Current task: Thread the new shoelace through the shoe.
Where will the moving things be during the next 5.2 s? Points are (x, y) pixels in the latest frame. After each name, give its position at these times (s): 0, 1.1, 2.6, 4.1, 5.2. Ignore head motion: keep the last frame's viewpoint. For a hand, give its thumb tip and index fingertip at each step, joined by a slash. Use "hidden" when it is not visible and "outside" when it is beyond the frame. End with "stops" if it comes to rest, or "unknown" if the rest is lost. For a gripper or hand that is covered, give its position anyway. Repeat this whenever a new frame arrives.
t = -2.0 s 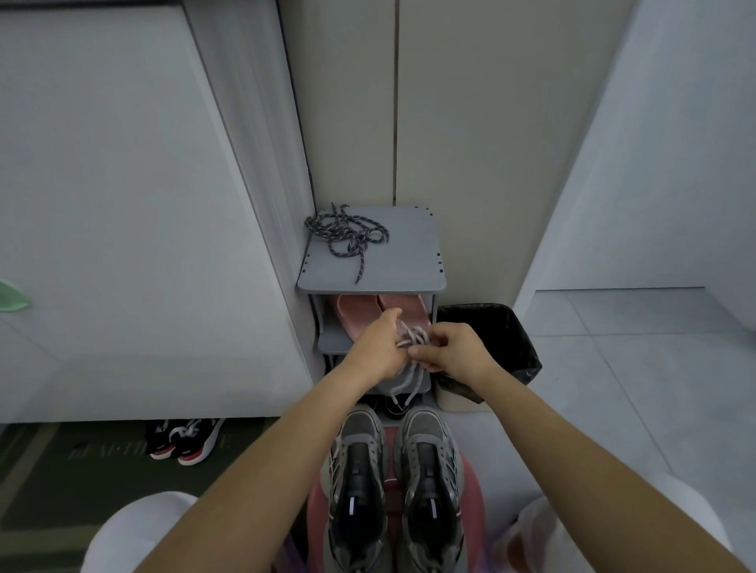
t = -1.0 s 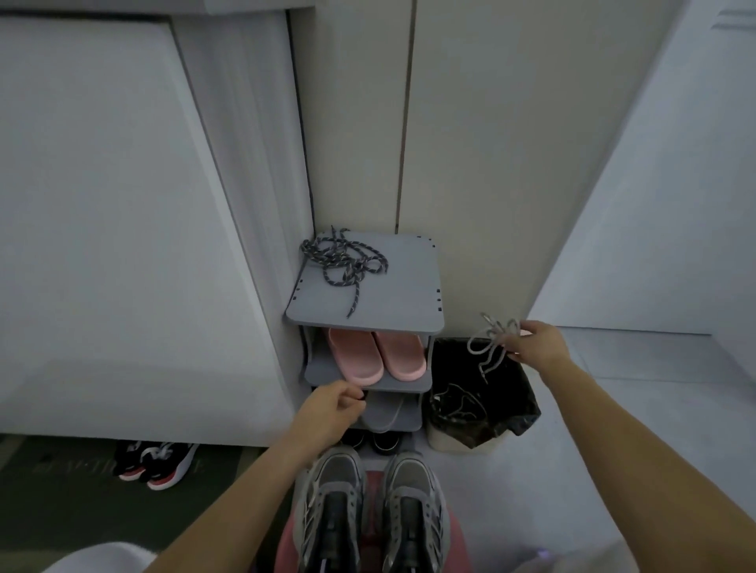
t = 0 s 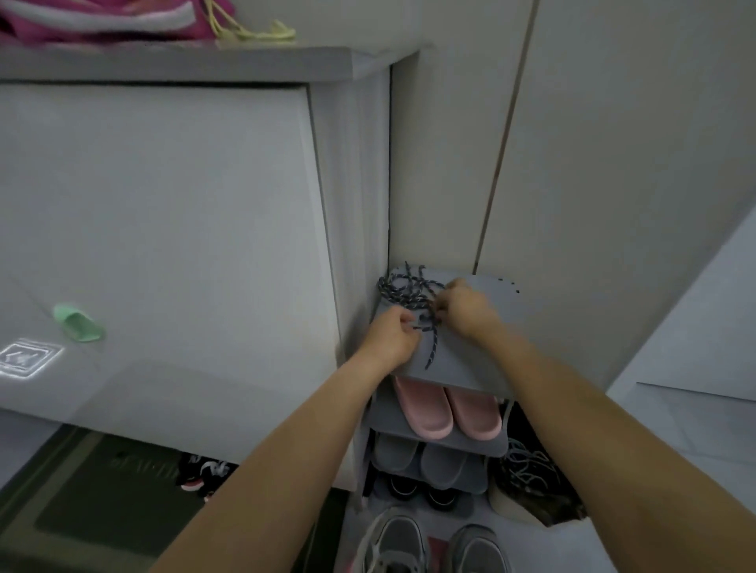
dark speckled shoelace: (425, 313) (498, 258) (460, 438) (427, 552) (416, 563)
gray and black sneaker: (393, 551) (393, 551) (393, 551) (393, 551) outside
left hand: (416, 328)/(410, 314) (498, 270)/(494, 271) (391, 406)/(396, 425) (388, 527)/(391, 530) outside/(414, 569)
right hand: (441, 311)/(437, 309) (523, 228)/(520, 229) (515, 414)/(515, 409) (442, 565)/(448, 558) (421, 553)/(428, 567)

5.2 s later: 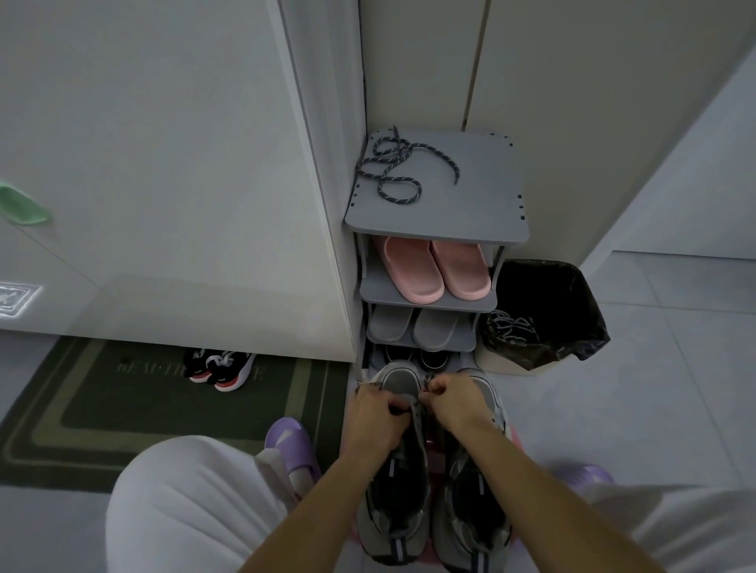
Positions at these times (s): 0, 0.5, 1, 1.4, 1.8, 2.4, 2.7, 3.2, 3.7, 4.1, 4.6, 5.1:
dark speckled shoelace: (416, 398) (413, 402) (405, 404) (385, 395) (393, 405) (398, 403) (363, 390) (426, 415) (416, 402) (425, 411) (380, 397) (422, 409)
gray and black sneaker: (397, 464) (401, 467) (396, 466) (397, 467) (396, 474) (401, 478) stops
left hand: (408, 409)/(414, 404) (401, 403)/(410, 399) (399, 401)/(396, 405) (358, 383)/(362, 392) (380, 399)/(374, 416) (376, 393)/(375, 402) (299, 371)/(300, 380) (415, 409)/(414, 384) (409, 397)/(403, 387) (400, 395)/(406, 382) (332, 383)/(333, 386) (418, 404)/(411, 400)
right hand: (419, 393)/(426, 400) (417, 402)/(425, 414) (407, 419)/(422, 423) (425, 421)/(439, 423) (416, 428)/(431, 434) (433, 433)/(447, 435) (438, 434)/(450, 435) (433, 430)/(436, 434) (433, 432)/(439, 435) stops

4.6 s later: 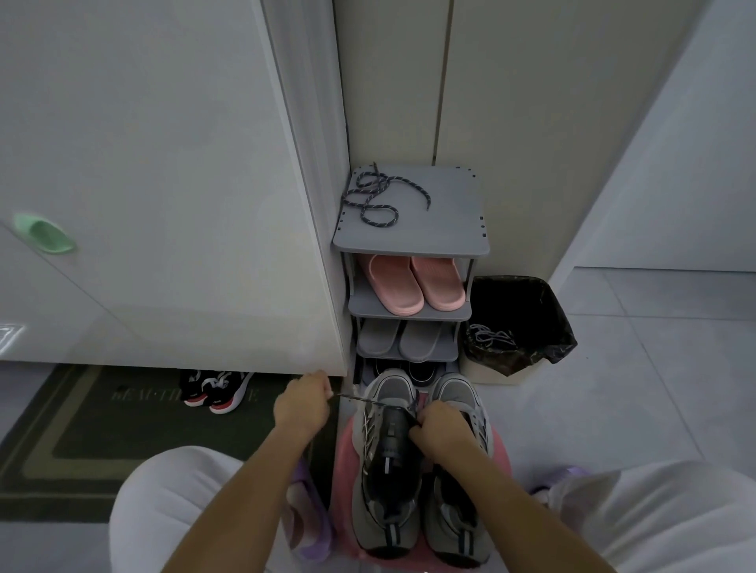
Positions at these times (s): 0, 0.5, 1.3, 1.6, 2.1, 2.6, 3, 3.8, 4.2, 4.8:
dark speckled shoelace: (369, 401) (407, 410) (369, 401) (380, 406) (409, 411) (409, 411) (407, 411) (404, 408) (398, 405) (384, 401)
left hand: (324, 389)/(326, 392) (404, 405)/(398, 402) (332, 387)/(327, 397) (363, 395)/(360, 396) (397, 408)/(401, 402) (398, 405)/(400, 401) (397, 397)/(394, 394) (392, 403)/(392, 418) (381, 403)/(379, 415) (365, 377)/(371, 391)
right hand: (417, 430)/(428, 433) (418, 428)/(426, 429) (417, 430)/(427, 429) (415, 431)/(426, 431) (416, 424)/(423, 424) (415, 426)/(422, 431) (414, 427)/(422, 427) (418, 423)/(425, 421) (418, 424)/(425, 420) (416, 401)/(414, 411)

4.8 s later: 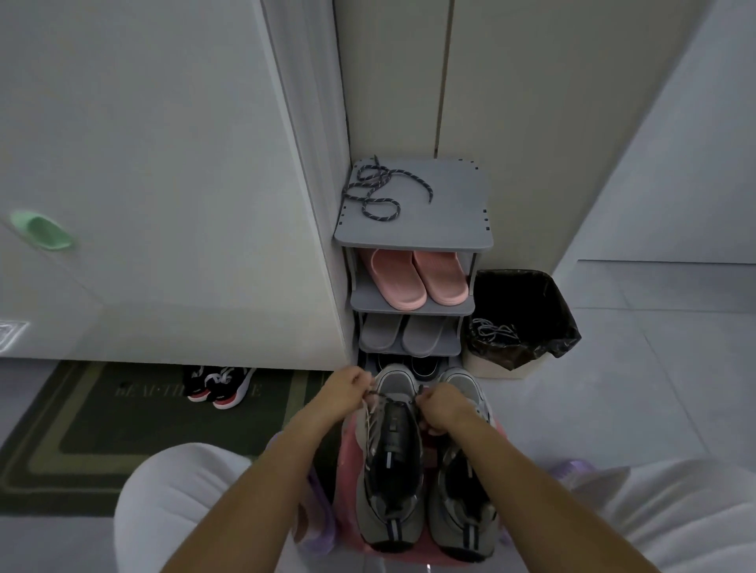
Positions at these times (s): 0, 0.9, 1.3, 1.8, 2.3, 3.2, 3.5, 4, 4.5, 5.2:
dark speckled shoelace: (387, 396) (375, 388) (390, 399) (408, 352) (434, 334) (351, 391) (360, 406) (352, 409) (349, 393) (377, 383)
left hand: (369, 373)/(374, 386) (346, 373)/(351, 382) (391, 416)/(372, 417) (388, 342)/(402, 332) (413, 295)/(405, 313) (333, 411)/(346, 418) (340, 408)/(348, 406) (341, 368)/(343, 365) (329, 391)/(326, 385) (376, 395)/(373, 391)
right hand: (420, 396)/(418, 406) (420, 394)/(419, 388) (408, 396)/(409, 394) (394, 312)/(395, 323) (406, 281)/(398, 291) (381, 349)/(379, 349) (386, 411)/(379, 404) (413, 385)/(415, 381) (403, 388)/(387, 372) (406, 390)/(382, 383)

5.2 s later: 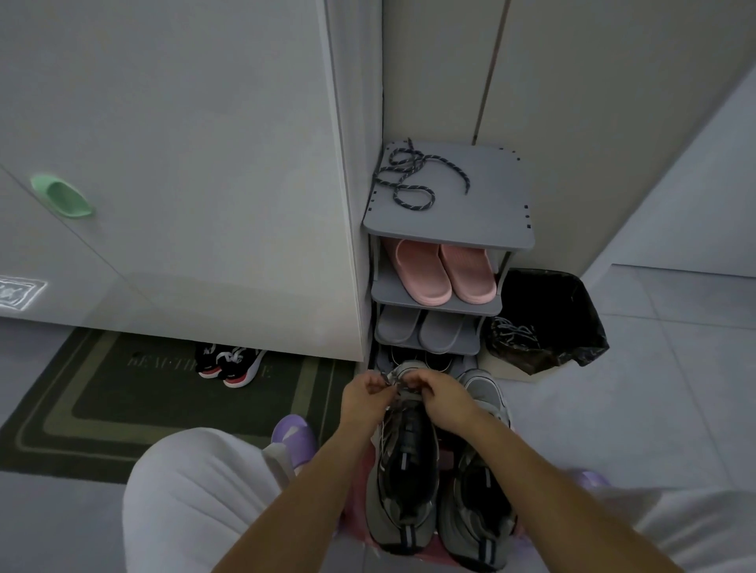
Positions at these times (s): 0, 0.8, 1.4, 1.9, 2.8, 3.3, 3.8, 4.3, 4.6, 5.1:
dark speckled shoelace: (396, 380) (400, 392) (392, 393) (394, 408) (400, 406) (437, 406) (423, 406) (433, 409) (448, 409) (482, 419)
left hand: (394, 392)/(391, 389) (392, 393)/(390, 406) (402, 399)/(397, 402) (404, 422)/(397, 392) (401, 421)/(394, 406) (396, 412)/(390, 406) (403, 416)/(393, 408) (399, 415)/(392, 408) (398, 415)/(391, 409) (382, 406)/(373, 421)
right hand: (425, 390)/(401, 380) (407, 395)/(411, 395) (407, 403)/(411, 408) (407, 406)/(412, 407) (407, 398)/(410, 388) (487, 401)/(489, 411) (444, 403)/(450, 398) (464, 415)/(463, 413) (497, 419)/(501, 420) (569, 446)/(572, 456)

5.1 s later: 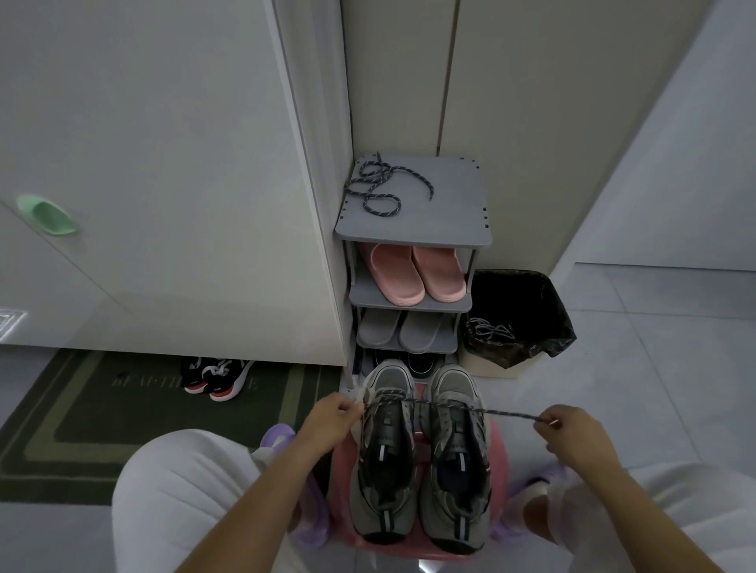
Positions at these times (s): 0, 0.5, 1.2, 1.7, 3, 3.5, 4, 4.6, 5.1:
dark speckled shoelace: (455, 406) (441, 367) (407, 403) (400, 395) (370, 399) (411, 398) (388, 394) (391, 398) (389, 400)
left hand: (362, 401)/(353, 416) (454, 402)/(450, 416) (398, 412)/(397, 410) (398, 410)/(401, 395) (308, 397)/(312, 398) (390, 407)/(391, 393) (353, 397)/(355, 409) (379, 411)/(378, 403) (374, 410)/(374, 402)
right hand: (536, 427)/(537, 435) (448, 359)/(445, 367) (418, 402)/(415, 402) (420, 390)/(416, 395) (418, 425)/(419, 440) (399, 429)/(408, 434) (410, 426)/(408, 427) (390, 446)/(403, 416) (401, 443)/(402, 402)

